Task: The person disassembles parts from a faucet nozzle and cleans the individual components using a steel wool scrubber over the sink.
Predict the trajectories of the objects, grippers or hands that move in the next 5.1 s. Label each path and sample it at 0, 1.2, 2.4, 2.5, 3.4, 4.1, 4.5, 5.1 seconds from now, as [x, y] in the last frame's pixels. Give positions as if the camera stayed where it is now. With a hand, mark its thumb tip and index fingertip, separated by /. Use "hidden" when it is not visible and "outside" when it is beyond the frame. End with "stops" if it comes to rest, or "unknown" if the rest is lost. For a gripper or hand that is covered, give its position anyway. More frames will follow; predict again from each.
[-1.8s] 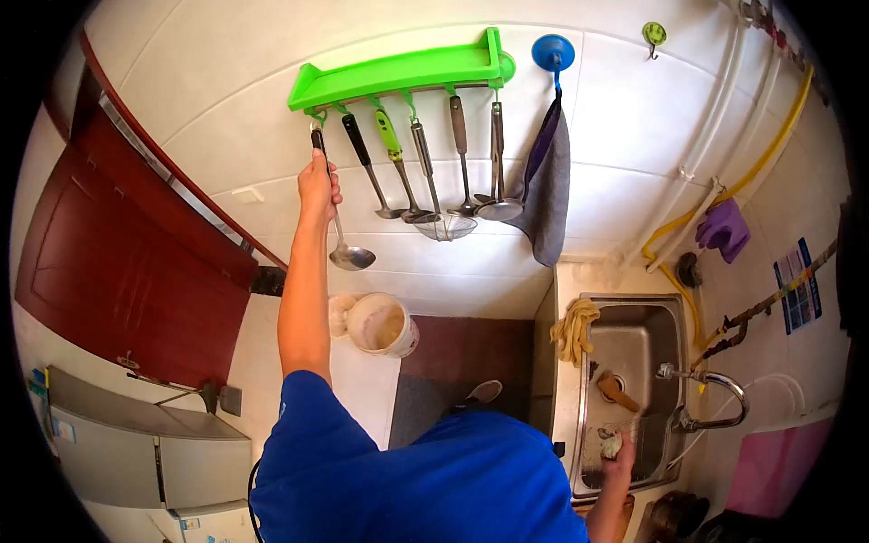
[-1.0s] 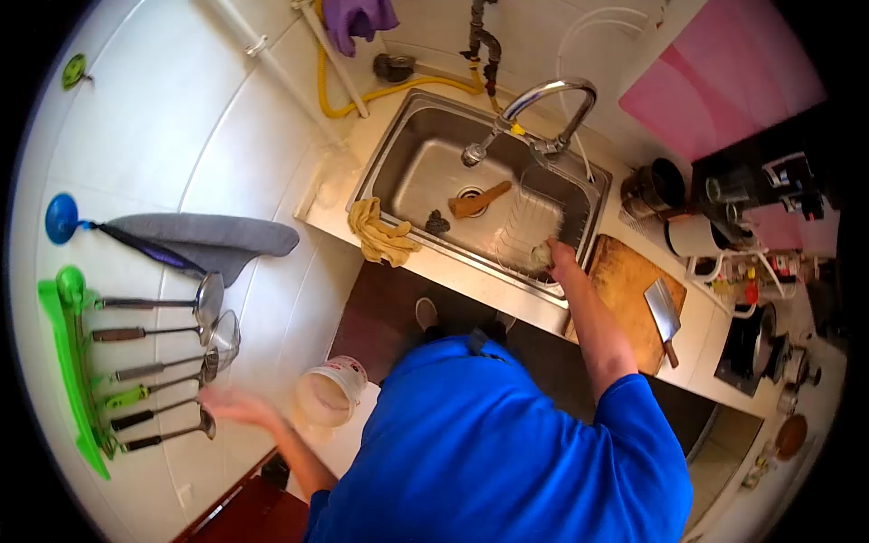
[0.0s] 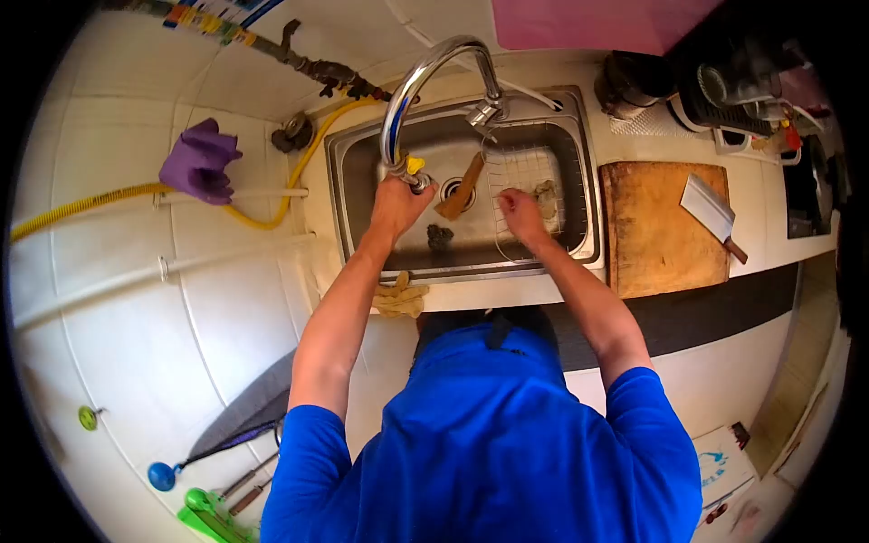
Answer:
chrome gooseneck faucet spout: [421, 71] [397, 45] [419, 59] [422, 65] [399, 112] stops
chrome nozzle cap ring: [420, 185] [421, 185] [425, 188] [424, 189] [423, 186] [426, 187] [429, 188] [448, 199]
left hand: [431, 189]/[413, 178] [442, 194]/[424, 178] [430, 209]/[434, 170] [425, 202]/[428, 168] [380, 166]/[419, 172] [376, 167]/[415, 169] [382, 166]/[419, 170] [412, 176]/[433, 175]
right hand: [498, 199]/[500, 197] [439, 175]/[425, 176] [438, 189]/[419, 183] [453, 185]/[435, 177] [438, 187]/[421, 186] [441, 182]/[424, 180] [445, 181]/[424, 182] [459, 193]/[443, 193]

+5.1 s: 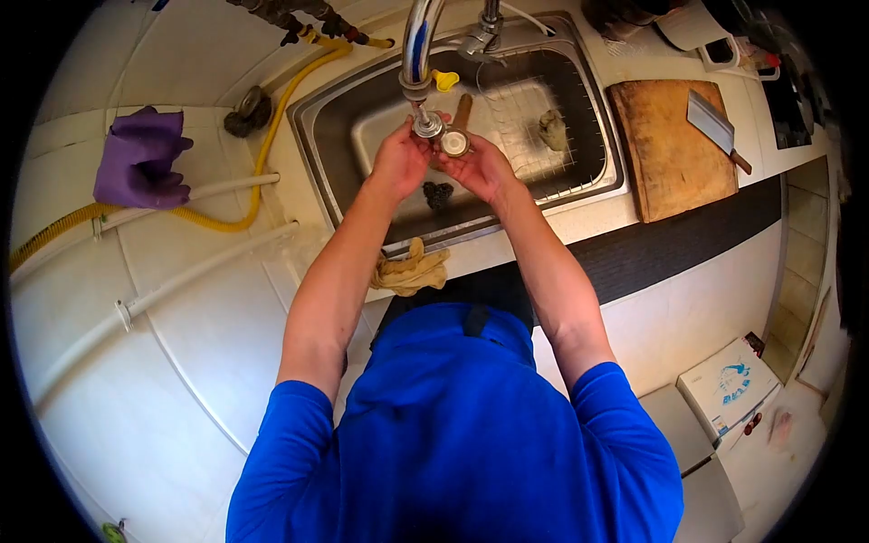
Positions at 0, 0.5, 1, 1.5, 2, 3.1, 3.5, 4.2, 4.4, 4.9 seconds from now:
chrome nozzle cap ring: [454, 143] [486, 162] [485, 168] [485, 171] [485, 174] [475, 178] [439, 153] [401, 129] [394, 138] [392, 172]
round pale filter disc: [454, 143] [485, 161] [485, 166] [485, 171] [485, 172] [475, 175] [435, 163] [394, 151] stops
left hand: [414, 117]/[438, 113] [420, 125]/[440, 116] [422, 125]/[437, 118] [414, 129]/[433, 129] [416, 125]/[437, 125] [429, 189]/[443, 180] [368, 224]/[368, 211] [393, 245]/[390, 231] [392, 243]/[390, 231] [394, 235]/[386, 223]
right hand: [467, 133]/[447, 136] [498, 151]/[477, 152] [497, 156]/[477, 158] [501, 157]/[478, 161] [501, 158]/[478, 164] [487, 163]/[466, 164] [414, 146]/[412, 147] [405, 121]/[398, 129] [399, 126]/[385, 136] [396, 158]/[383, 168]

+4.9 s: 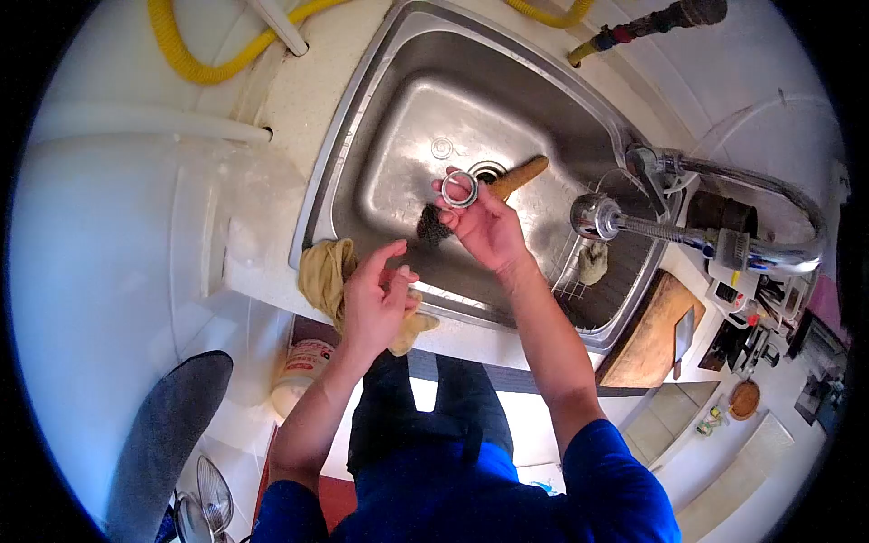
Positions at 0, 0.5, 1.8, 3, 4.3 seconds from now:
chrome nozzle cap ring: [459, 189] [441, 256] [430, 260] [421, 239] [545, 313]
round pale filter disc: [441, 148] [441, 148] [442, 148] [450, 180] [542, 313]
thin yellowish rubber gasket: hidden hidden hidden [450, 180] [537, 308]
left hand: [406, 270]/[403, 245] [423, 253]/[423, 238] [413, 254]/[415, 241] [412, 240]/[416, 216] [532, 315]/[540, 280]
right hand: [484, 180]/[450, 171] [452, 246]/[437, 238] [445, 158]/[457, 142] [456, 186]/[456, 182] [546, 308]/[541, 303]

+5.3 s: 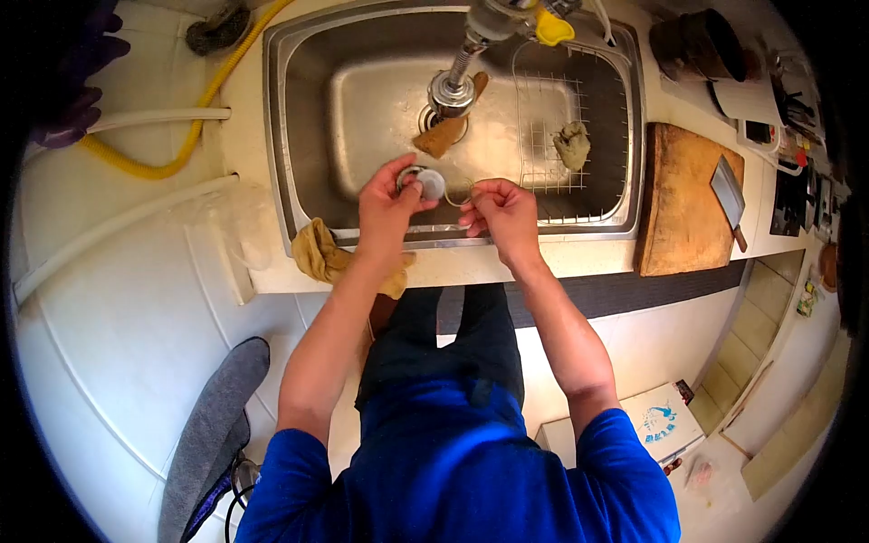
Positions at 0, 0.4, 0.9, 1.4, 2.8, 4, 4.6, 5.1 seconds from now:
chrome nozzle cap ring: [414, 182] [381, 158] [377, 156] stops
round pale filter disc: [429, 185] [387, 155] [380, 155] stops
thin yellowish rubber gasket: [460, 194] [454, 162] [461, 142] hidden [463, 129] [453, 111] stops
left hand: [419, 186]/[415, 157] [380, 155]/[376, 145] [386, 136]/[379, 128] [440, 115]/[450, 115] [444, 110]/[448, 108] stops
right hand: [476, 192]/[470, 189] [471, 163]/[466, 163] [474, 138]/[470, 139] [530, 93]/[521, 100] [558, 48]/[562, 52] [553, 50]/[556, 63] [551, 50]/[551, 62] [550, 55]/[549, 65]

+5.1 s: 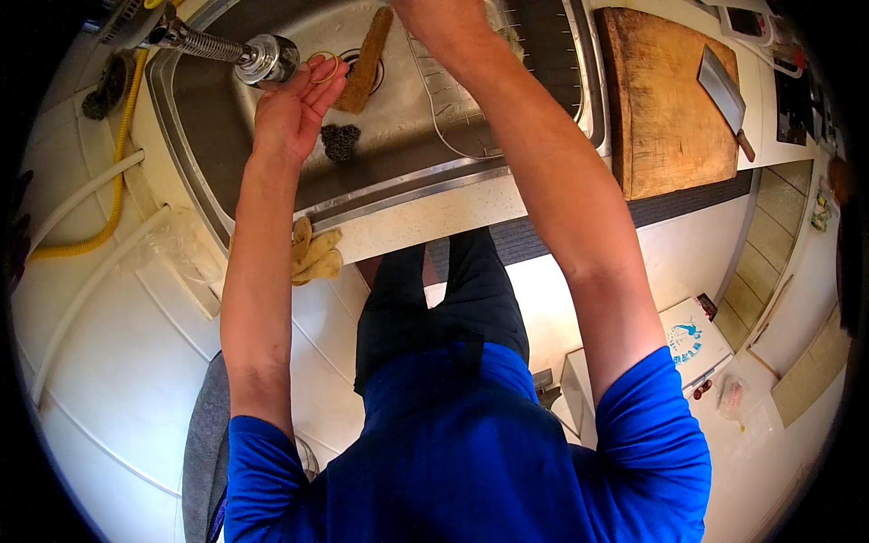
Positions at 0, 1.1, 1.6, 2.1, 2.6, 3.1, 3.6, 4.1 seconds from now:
thin yellowish rubber gasket: [322, 68] [328, 70] [325, 72] [313, 73] [310, 88] [298, 87] [312, 91] [303, 83]
left hand: [305, 66]/[323, 61] [307, 70]/[325, 62] [306, 70]/[324, 63] [303, 73]/[313, 68] [295, 88]/[307, 85] [297, 90]/[306, 93] [304, 89]/[313, 91] [289, 78]/[299, 84]
right hand: outside outside outside [318, 67]/[323, 70] [319, 89]/[309, 86] [296, 89]/[299, 92] [314, 83]/[311, 87] [304, 86]/[304, 63]

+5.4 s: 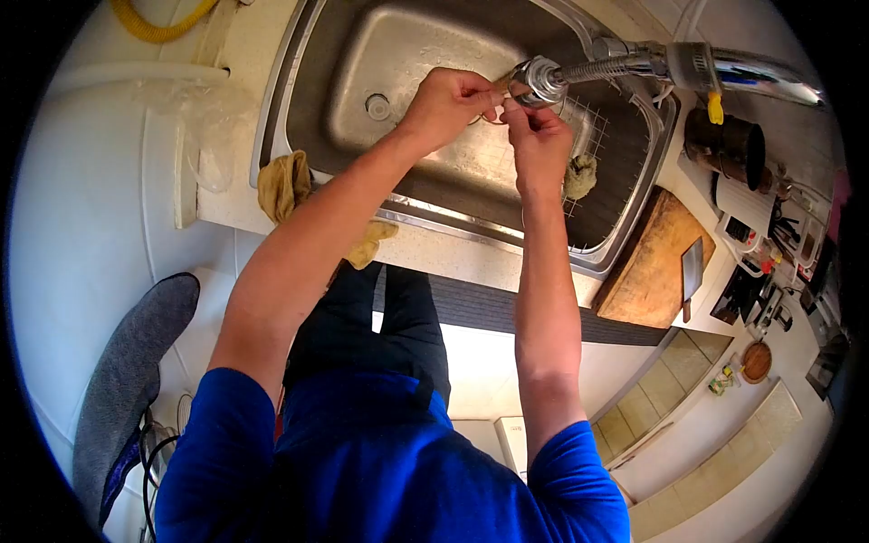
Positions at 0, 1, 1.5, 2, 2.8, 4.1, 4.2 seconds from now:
left hand: [500, 96]/[498, 98] [494, 104]/[499, 103] [505, 97]/[499, 105] [504, 90]/[488, 102] [502, 85]/[490, 100] [436, 78]/[428, 67] [431, 87]/[422, 73]
right hand: [509, 102]/[506, 108] [518, 104]/[510, 101] [516, 103]/[510, 97] [508, 101]/[505, 107] [504, 111]/[505, 103] [453, 179]/[450, 177] [486, 180]/[484, 179]

